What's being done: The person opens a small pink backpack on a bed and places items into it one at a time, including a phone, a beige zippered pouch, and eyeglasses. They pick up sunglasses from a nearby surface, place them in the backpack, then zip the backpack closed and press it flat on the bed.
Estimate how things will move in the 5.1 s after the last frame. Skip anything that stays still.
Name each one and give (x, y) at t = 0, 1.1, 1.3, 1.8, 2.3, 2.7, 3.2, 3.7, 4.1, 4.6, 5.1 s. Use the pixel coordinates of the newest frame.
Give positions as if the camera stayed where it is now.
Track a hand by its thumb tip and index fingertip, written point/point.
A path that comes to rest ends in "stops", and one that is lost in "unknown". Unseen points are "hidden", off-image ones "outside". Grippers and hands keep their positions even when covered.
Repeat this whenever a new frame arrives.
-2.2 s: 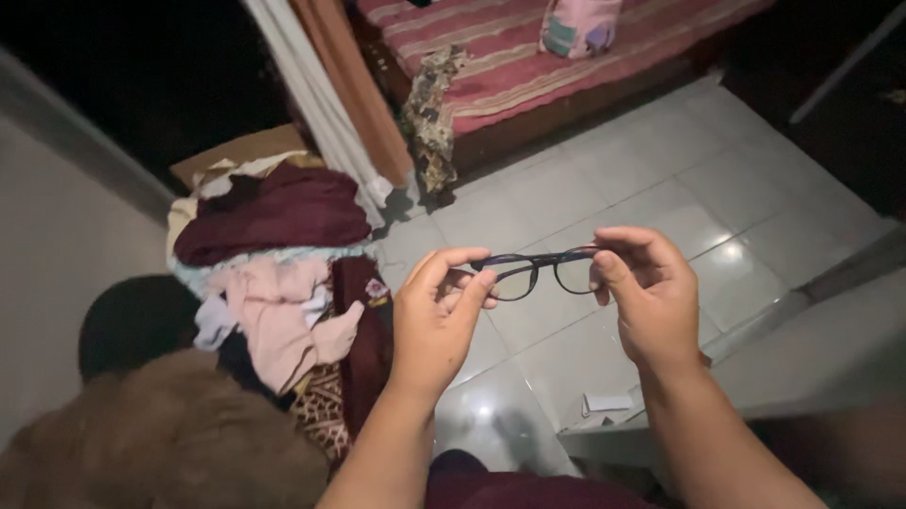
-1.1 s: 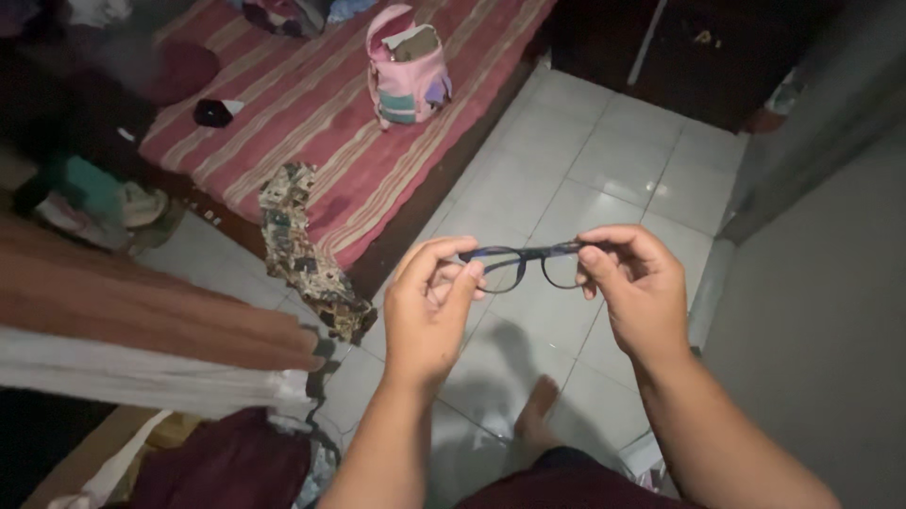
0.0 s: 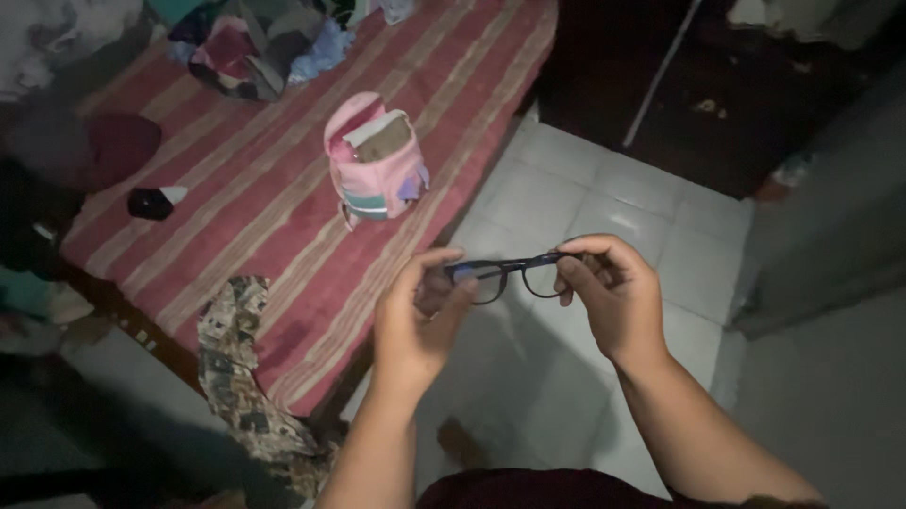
black-framed eyeglasses: (511, 273) (450, 65) (444, 74) (412, 78) (401, 88) (397, 74) (392, 97) (403, 107) (409, 116) (426, 128) (409, 143)
small pink backpack: (375, 164) (375, 164) (375, 164) (375, 164) (375, 164) (415, 129) (392, 96) (367, 35) (367, 35) (372, 60) (376, 84)
left hand: (471, 289)/(459, 257) (434, 64)/(429, 62) (428, 73)/(422, 72) (400, 86)/(394, 86) (392, 95)/(388, 97) (385, 82)/(379, 84) (382, 104)/(377, 107) (392, 115)/(385, 115) (400, 122)/(394, 122) (406, 136)/(393, 129) (416, 160)/(414, 151)
right hand: (564, 261)/(562, 251) (487, 34)/(474, 49) (477, 36)/(466, 53) (441, 106)/(435, 110) (411, 155)/(409, 157) (400, 159)/(399, 159) (408, 149)/(410, 148) (451, 136)/(452, 136) (456, 141)/(453, 141) (440, 121)/(437, 119) (431, 133)/(427, 131)

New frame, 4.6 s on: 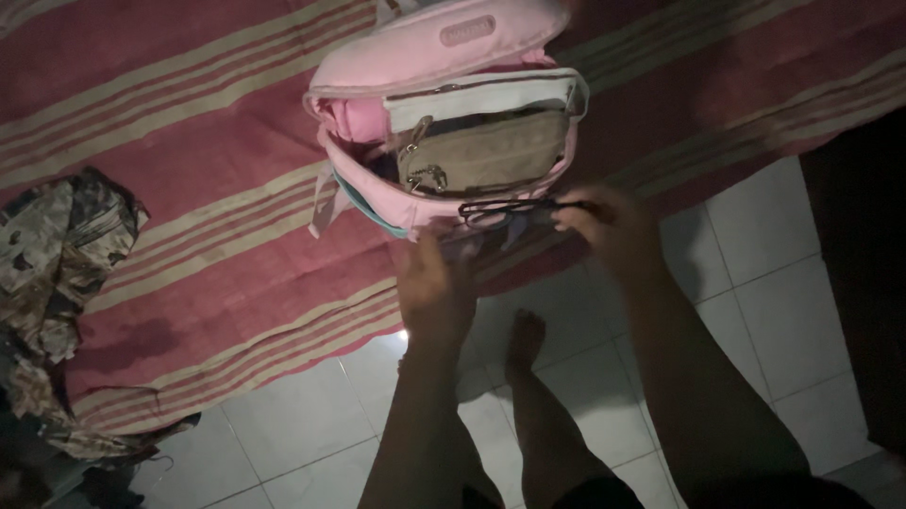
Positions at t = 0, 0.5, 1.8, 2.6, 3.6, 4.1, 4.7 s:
black-framed eyeglasses: (524, 211) (476, 221) hidden hidden hidden hidden hidden
small pink backpack: (444, 127) (450, 121) (310, 127) (310, 127) hidden hidden hidden
left hand: (464, 249)/(446, 224) (466, 275)/(474, 251) (206, 477)/(119, 435) outside outside outside outside
right hand: (559, 215)/(557, 205) (527, 221)/(523, 212) (272, 457)/(158, 413) outside outside outside outside

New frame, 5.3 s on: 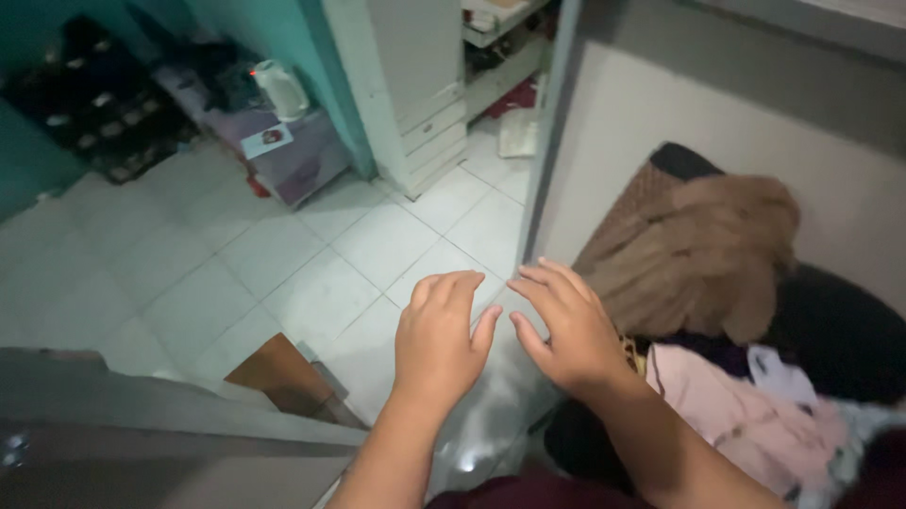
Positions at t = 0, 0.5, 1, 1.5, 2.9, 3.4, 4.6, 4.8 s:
peach-framed sunglasses: hidden hidden hidden hidden outside outside (173, 211) (253, 197)
left hand: (494, 310)/(478, 275) (467, 183)/(448, 158) (396, 86)/(377, 68) (321, 35)/(297, 26) (4, 210)/outside outside (233, 202)/(221, 214) (318, 192)/(313, 205)
right hand: (517, 317)/(516, 280) (487, 186)/(479, 157) (411, 88)/(403, 64) (331, 31)/(315, 15) outside outside (111, 242)/(100, 255) (187, 224)/(178, 234)

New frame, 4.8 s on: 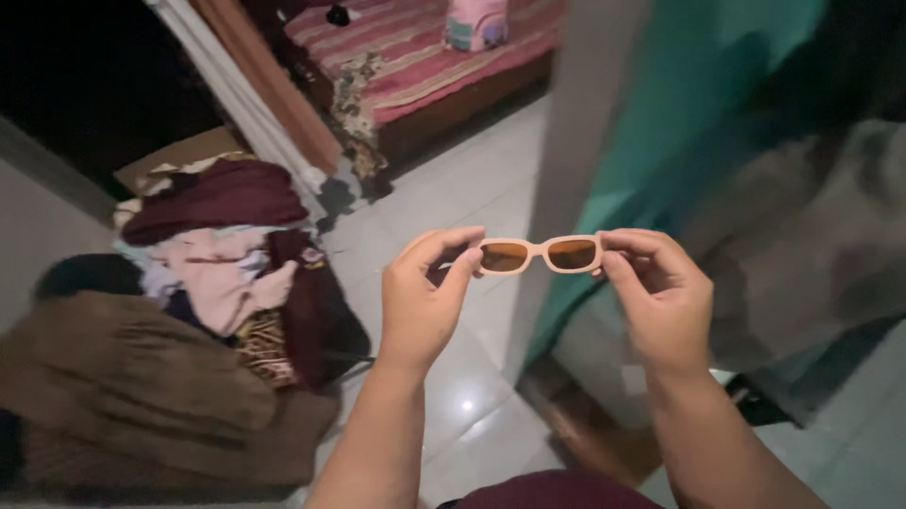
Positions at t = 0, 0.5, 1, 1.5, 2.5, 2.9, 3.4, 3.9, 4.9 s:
peach-framed sunglasses: (538, 254) (443, 193) (437, 128) (439, 52) outside outside outside outside outside
left hand: (476, 257)/(479, 235) (394, 191)/(399, 177) (406, 126)/(415, 117) (413, 43)/(421, 36) outside outside outside outside outside
right hand: (607, 260)/(607, 239) (500, 194)/(502, 182) (484, 116)/(486, 108) (481, 59)/(482, 56) outside outside outside outside outside

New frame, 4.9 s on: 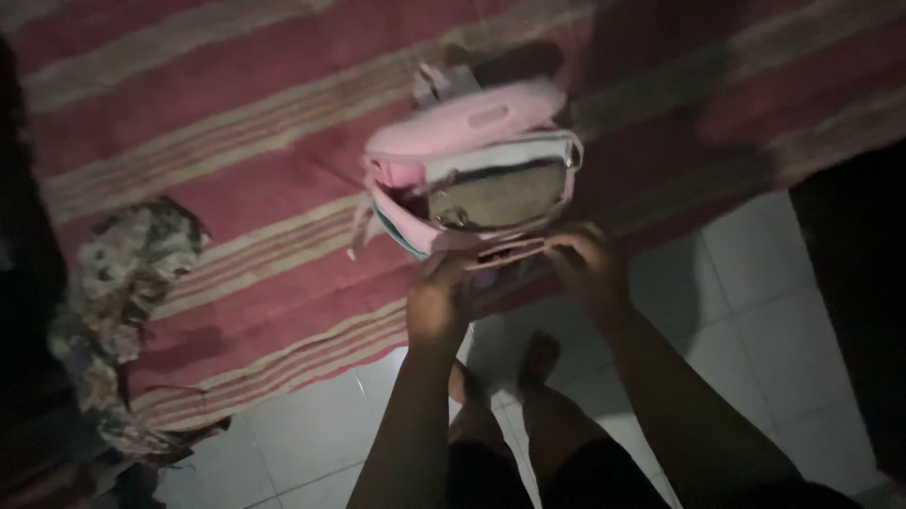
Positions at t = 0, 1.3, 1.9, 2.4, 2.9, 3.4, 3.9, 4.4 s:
small pink backpack: (471, 173) (420, 173) (428, 174) (433, 181) (436, 188) (453, 191) (464, 189) (427, 231)
left hand: (470, 272)/(472, 260) (513, 250)/(515, 230) (513, 248)/(508, 245) (456, 261)/(448, 263) (407, 282)/(400, 282) (414, 263)/(371, 238) (459, 171)/(458, 144) (449, 289)/(450, 263)
right hand: (550, 251)/(554, 242) (527, 221)/(514, 225) (526, 247)/(523, 228) (514, 242)/(510, 225) (515, 243)/(514, 224) (564, 188)/(576, 161) (535, 181)/(537, 169) (529, 168)/(520, 154)

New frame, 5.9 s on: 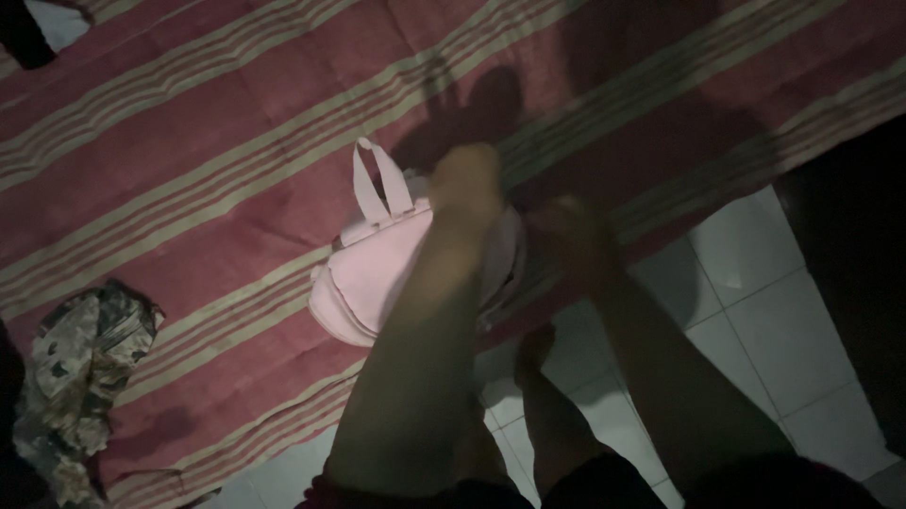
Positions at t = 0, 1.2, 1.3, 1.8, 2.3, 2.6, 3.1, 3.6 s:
small pink backpack: (411, 271) (460, 239) (467, 232) (477, 257) (469, 253) (471, 264) (478, 233) (473, 215)
left hand: (483, 185)/(487, 172) (444, 330)/(447, 336) (441, 327)/(447, 321) (390, 355)/(398, 329) (339, 270)/(343, 248) (457, 290)/(428, 241) (446, 281)/(400, 228) (460, 265)/(424, 208)
right hand: (540, 221)/(533, 216) (440, 350)/(445, 326) (452, 349)/(448, 320) (487, 324)/(481, 307) (484, 322)/(481, 311) (502, 278)/(506, 233) (529, 249)/(526, 204) (507, 249)/(498, 191)

